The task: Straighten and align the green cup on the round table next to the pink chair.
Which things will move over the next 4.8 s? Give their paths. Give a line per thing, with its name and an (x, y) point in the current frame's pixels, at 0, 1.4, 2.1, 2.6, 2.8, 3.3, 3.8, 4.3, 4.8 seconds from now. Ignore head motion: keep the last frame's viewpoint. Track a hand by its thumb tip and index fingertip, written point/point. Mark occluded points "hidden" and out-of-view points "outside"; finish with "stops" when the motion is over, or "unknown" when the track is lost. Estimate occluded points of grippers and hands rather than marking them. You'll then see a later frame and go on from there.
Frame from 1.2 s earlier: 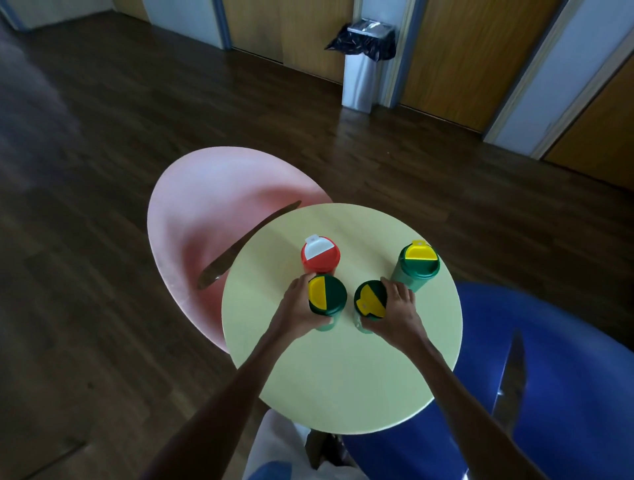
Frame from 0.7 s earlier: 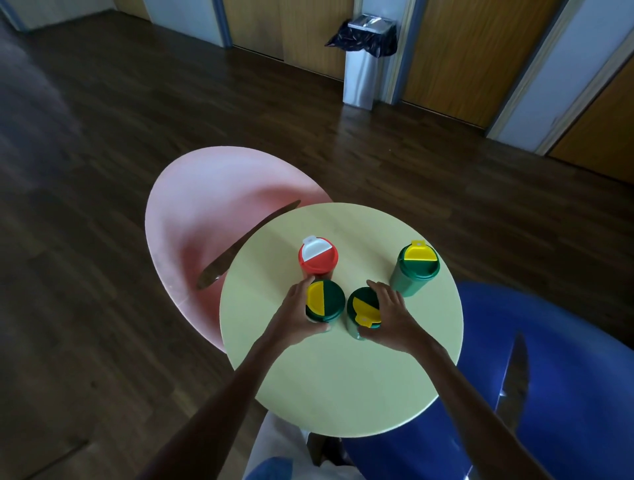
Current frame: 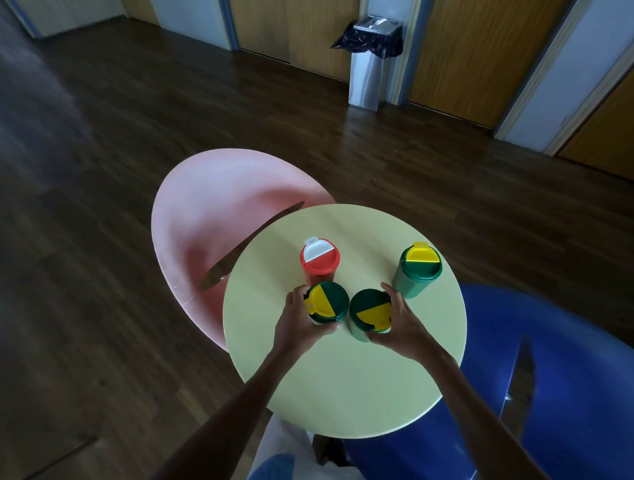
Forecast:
green cup with yellow flip lid: (418, 268) (418, 268) (414, 267) (402, 264) (385, 263) (377, 267) (377, 267) (377, 266) (381, 271)
red cup with white flip lid: (320, 259) (320, 259) (324, 258) (336, 255) (343, 256) (342, 259) (344, 260) (342, 260) (338, 259)
left hand: (338, 326)/(312, 289) (330, 307)/(306, 280) (333, 277)/(321, 235) (347, 273)/(333, 233) (355, 273)/(338, 235) (349, 281)/(340, 238) (350, 281)/(343, 240) (352, 281)/(341, 233) (322, 302)/(308, 277)
right hand: (365, 333)/(383, 283) (385, 294)/(409, 276) (417, 289)/(413, 239) (393, 276)/(410, 240) (373, 275)/(397, 242) (365, 284)/(385, 248) (363, 281)/(384, 252) (364, 280)/(387, 250) (388, 299)/(408, 287)

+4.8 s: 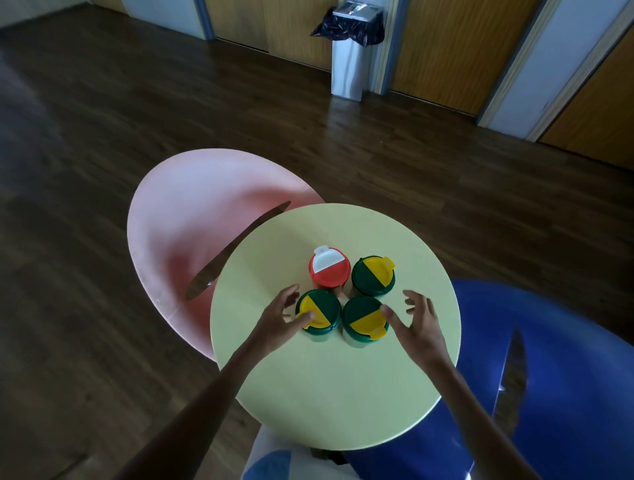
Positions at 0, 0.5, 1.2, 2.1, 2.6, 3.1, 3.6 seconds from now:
left hand: (315, 314)/(298, 286) (325, 339)/(307, 296) (320, 338)/(306, 295) (321, 332)/(306, 288) (321, 330)/(307, 286) (321, 332)/(308, 288) (322, 316)/(304, 283)
right hand: (383, 308)/(403, 292) (354, 340)/(385, 307) (354, 343)/(379, 306) (355, 339)/(380, 302) (353, 342)/(380, 305) (351, 341)/(385, 303) (354, 333)/(389, 304)

